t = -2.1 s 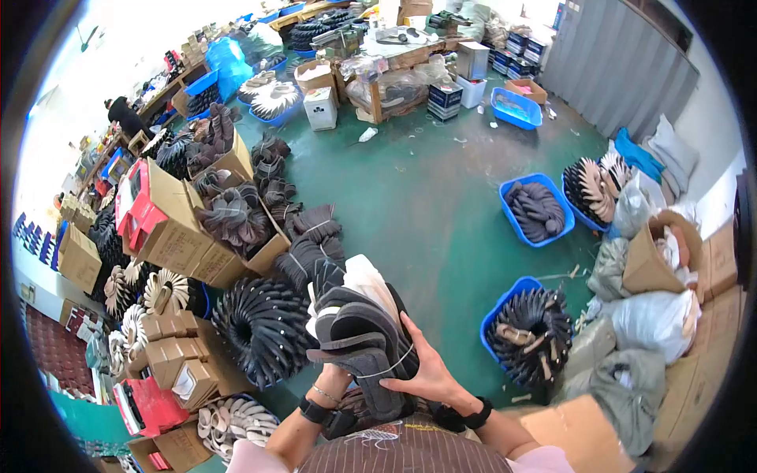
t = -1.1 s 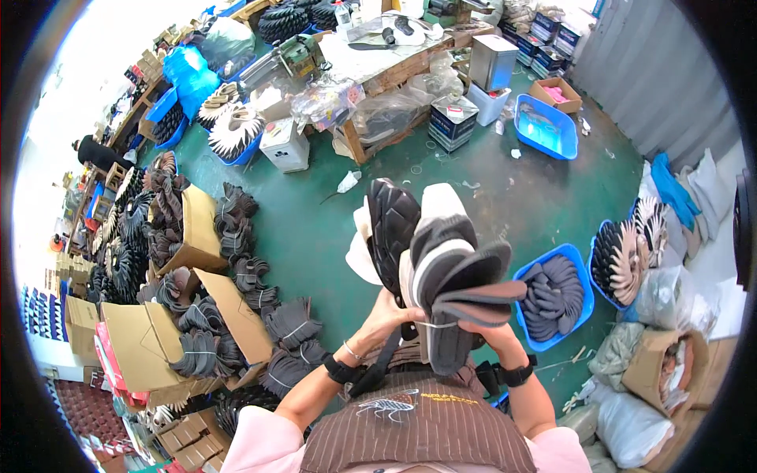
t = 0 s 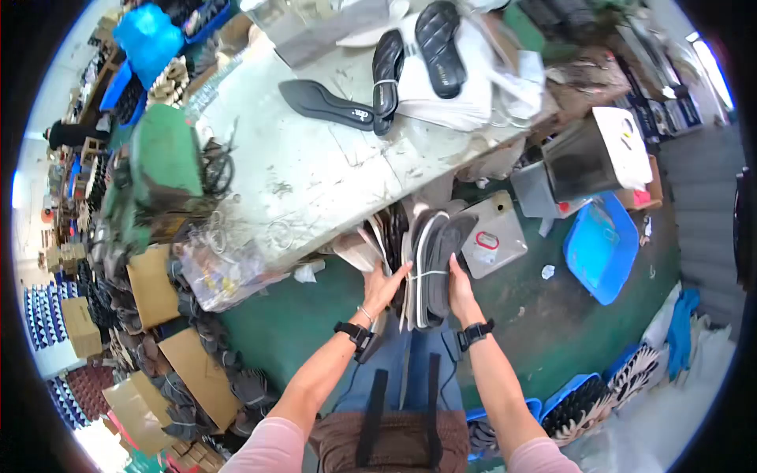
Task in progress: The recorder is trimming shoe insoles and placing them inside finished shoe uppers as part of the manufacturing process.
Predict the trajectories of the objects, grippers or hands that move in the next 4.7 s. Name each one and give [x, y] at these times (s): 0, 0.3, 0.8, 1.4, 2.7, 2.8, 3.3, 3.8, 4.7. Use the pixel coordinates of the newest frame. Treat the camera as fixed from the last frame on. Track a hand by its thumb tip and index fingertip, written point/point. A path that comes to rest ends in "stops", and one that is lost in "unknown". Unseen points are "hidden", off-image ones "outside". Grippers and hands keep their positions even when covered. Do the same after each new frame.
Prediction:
banded bundle of tan and navy insoles: hidden hidden hidden [481, 31] [361, 42] [365, 47] [352, 65] [361, 74] [375, 119]
left hand: [406, 271]/[382, 263] [395, 250]/[385, 247] [418, 277]/[413, 275] [391, 296]/[386, 289] outside outside outside outside [262, 17]/[311, 28]
right hand: [450, 261]/[433, 258] [426, 220]/[423, 215] [444, 277]/[438, 273] [456, 194]/[450, 204] outside outside outside outside outside/[343, 13]

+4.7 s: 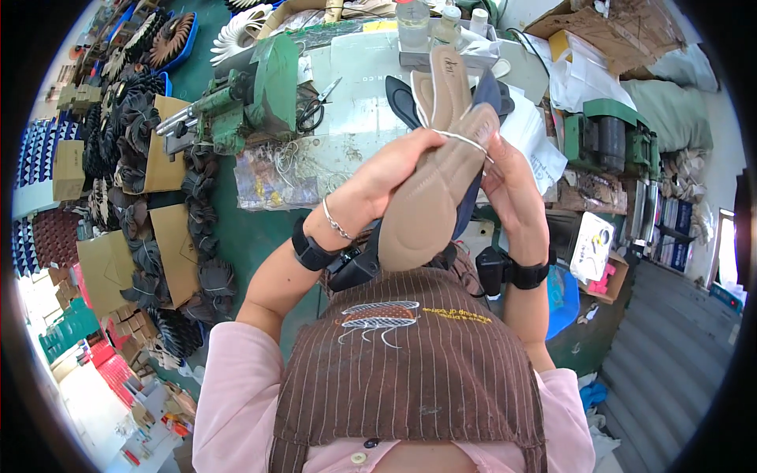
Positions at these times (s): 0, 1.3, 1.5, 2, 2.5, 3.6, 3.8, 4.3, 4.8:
banded bundle of tan and navy insoles: [445, 166] [432, 157] [431, 157] [432, 158] [423, 133] [433, 141] [425, 139] [440, 152] [454, 170]
left hand: [439, 134]/[454, 147] [417, 152]/[431, 137] [413, 182]/[425, 140] [416, 213]/[428, 133] [398, 212]/[420, 120] [453, 223]/[448, 174] [449, 214]/[445, 178] [425, 176]/[429, 152] [409, 148]/[424, 137]
right hand: [492, 135]/[471, 131] [472, 222]/[479, 158] [499, 210]/[487, 163] [459, 230]/[477, 159] [495, 211]/[496, 157] [444, 195]/[481, 143] [445, 201]/[479, 143] [490, 199]/[504, 153] [514, 236]/[520, 190]

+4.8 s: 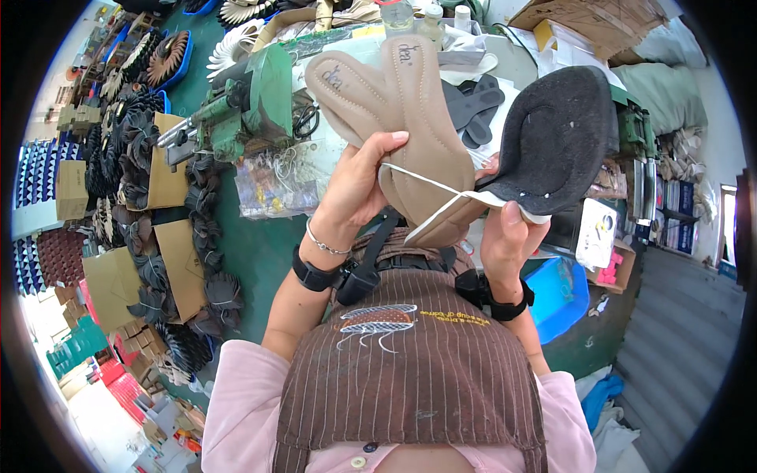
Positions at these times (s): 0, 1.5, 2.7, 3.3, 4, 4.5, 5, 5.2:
banded bundle of tan and navy insoles: [447, 160] [448, 164] [466, 163] [461, 186] [428, 174] [395, 174] [408, 161] [404, 161]
single tan insole with white edge: hidden hidden hidden hidden [373, 123] [325, 136] [341, 109] [324, 112]
left hand: [396, 132]/[411, 123] [431, 156]/[440, 143] [423, 131]/[384, 85] [440, 155]/[441, 161] [380, 146]/[389, 134] [353, 156]/[341, 144] [350, 131]/[353, 125] [335, 130]/[341, 124]
right hand: [506, 205]/[508, 162] [442, 164]/[471, 120] [472, 171]/[492, 150] [468, 166]/[487, 144] [431, 179]/[449, 149] [404, 182]/[409, 138] [406, 171]/[397, 151] [398, 172]/[391, 158]

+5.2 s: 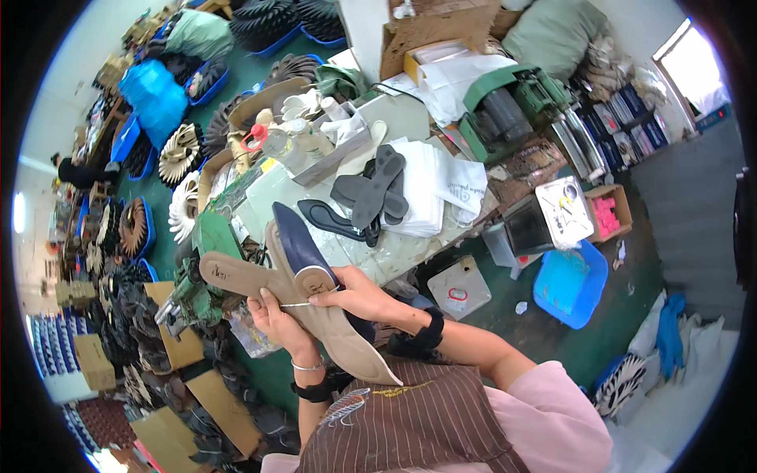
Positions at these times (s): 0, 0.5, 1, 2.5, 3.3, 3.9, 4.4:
banded bundle of tan and navy insoles: [322, 290] [341, 297] [370, 278] hidden hidden hidden hidden
single tan insole with white edge: [248, 281] [279, 276] [213, 347] [255, 396] [200, 437] [165, 371] [192, 356]
left hand: [262, 291]/[265, 284] [289, 278]/[291, 272] [201, 343]/[207, 337] [261, 397]/[255, 394] [201, 436]/[199, 435] [168, 378]/[164, 371] [155, 326]/[152, 314]
right hand: [316, 305]/[310, 293] [330, 295]/[329, 295] [374, 261]/[380, 259] [314, 296]/[309, 291] [257, 297]/[257, 298] [190, 367]/[194, 367] [189, 358]/[195, 348]

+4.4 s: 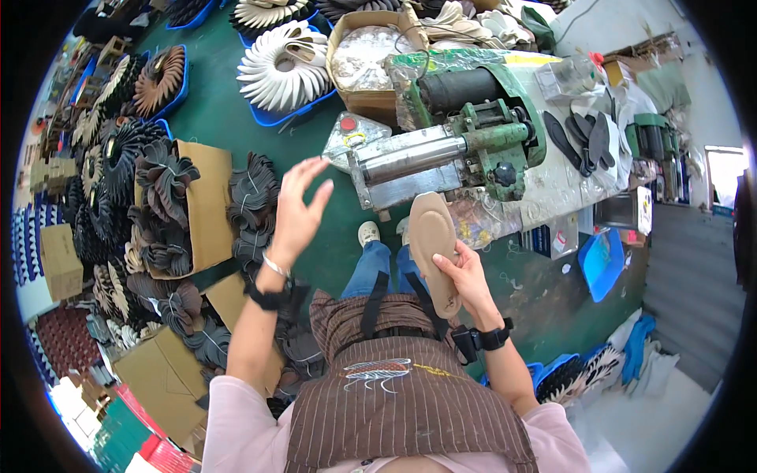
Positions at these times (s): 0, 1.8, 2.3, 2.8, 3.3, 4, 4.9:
single tan insole with white edge: [435, 251] [365, 358] [430, 226] [388, 124] [235, 201] [372, 445] outside
left hand: [334, 188]/[331, 162] [385, 368]/[361, 360] [330, 256]/[301, 237] [394, 118]/[383, 125] [244, 217]/[241, 216] [398, 446]/[396, 449] outside
right hand: [436, 254]/[436, 238] [392, 359]/[390, 357] [433, 240]/[424, 236] [454, 209]/[451, 205] [461, 198]/[453, 195] [393, 164]/[388, 166] [320, 422]/[321, 420]

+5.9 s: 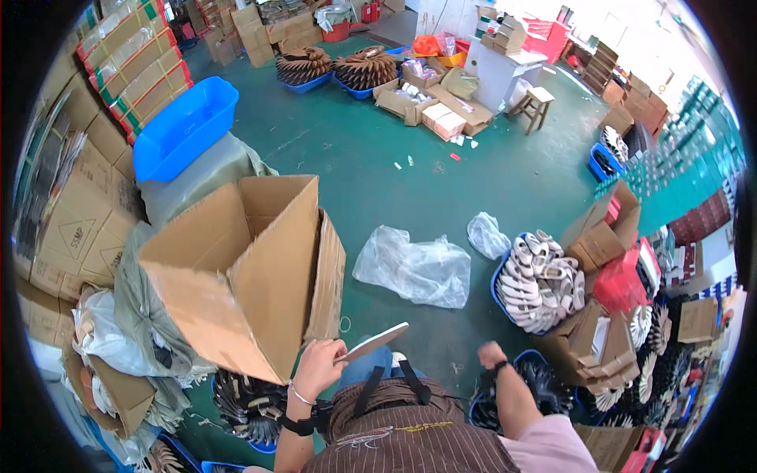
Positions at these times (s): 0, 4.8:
single tan insole with white edge: [374, 343] [163, 52]
left hand: [346, 366]/[343, 358] [161, 52]/[160, 53]
right hand: [483, 361]/[485, 361] [211, 52]/[211, 53]

